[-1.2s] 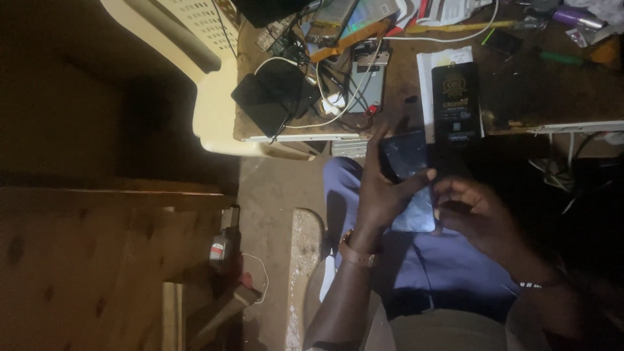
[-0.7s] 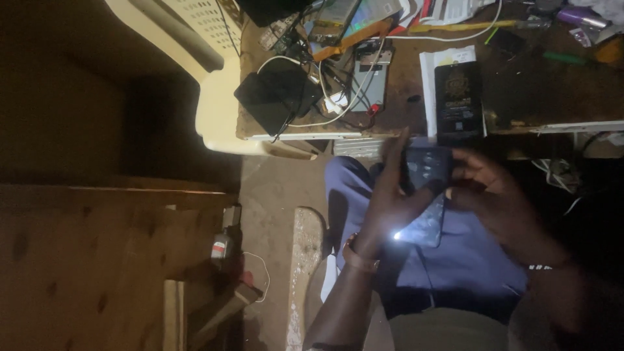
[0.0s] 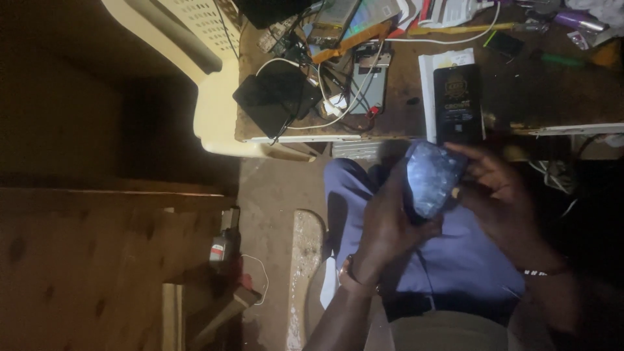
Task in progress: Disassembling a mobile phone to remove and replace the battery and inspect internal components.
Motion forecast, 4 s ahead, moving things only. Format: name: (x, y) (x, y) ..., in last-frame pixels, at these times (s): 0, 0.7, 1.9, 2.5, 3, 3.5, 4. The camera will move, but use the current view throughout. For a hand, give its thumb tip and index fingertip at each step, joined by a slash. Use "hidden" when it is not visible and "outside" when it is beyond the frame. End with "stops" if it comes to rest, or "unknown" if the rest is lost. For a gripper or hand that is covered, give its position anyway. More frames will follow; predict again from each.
smartphone body with dark screen and battery: (433, 179) (435, 187) (397, 179) (398, 176) (382, 173) (370, 172) (345, 176)
blue phone back cover: hidden hidden (417, 177) (417, 175) (417, 171) (429, 164) (433, 128)
left hand: (441, 223)/(411, 159) (440, 227)/(421, 162) (419, 184)/(401, 163) (411, 177)/(391, 151) (372, 173)/(379, 168) (359, 189)/(378, 162) (342, 194)/(358, 146)
right hand: (449, 189)/(448, 149) (469, 182)/(459, 165) (404, 231)/(401, 208) (410, 228)/(410, 181) (429, 222)/(409, 187) (447, 216)/(425, 183) (443, 168)/(431, 148)

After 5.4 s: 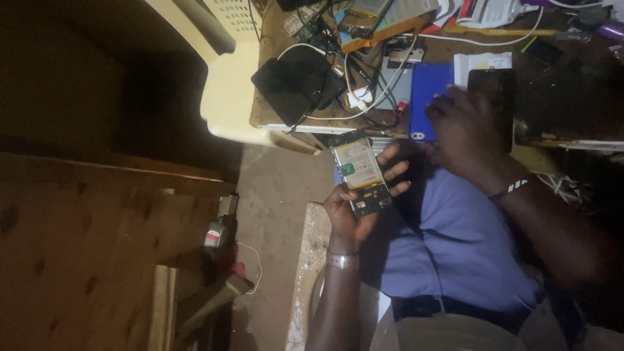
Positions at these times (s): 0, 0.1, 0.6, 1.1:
blue phone back cover: (431, 101) (433, 100) (436, 91) (442, 71)
right hand: (424, 146)/(426, 113) (421, 143)/(428, 111) (410, 136)/(423, 101) (399, 114)/(400, 110)

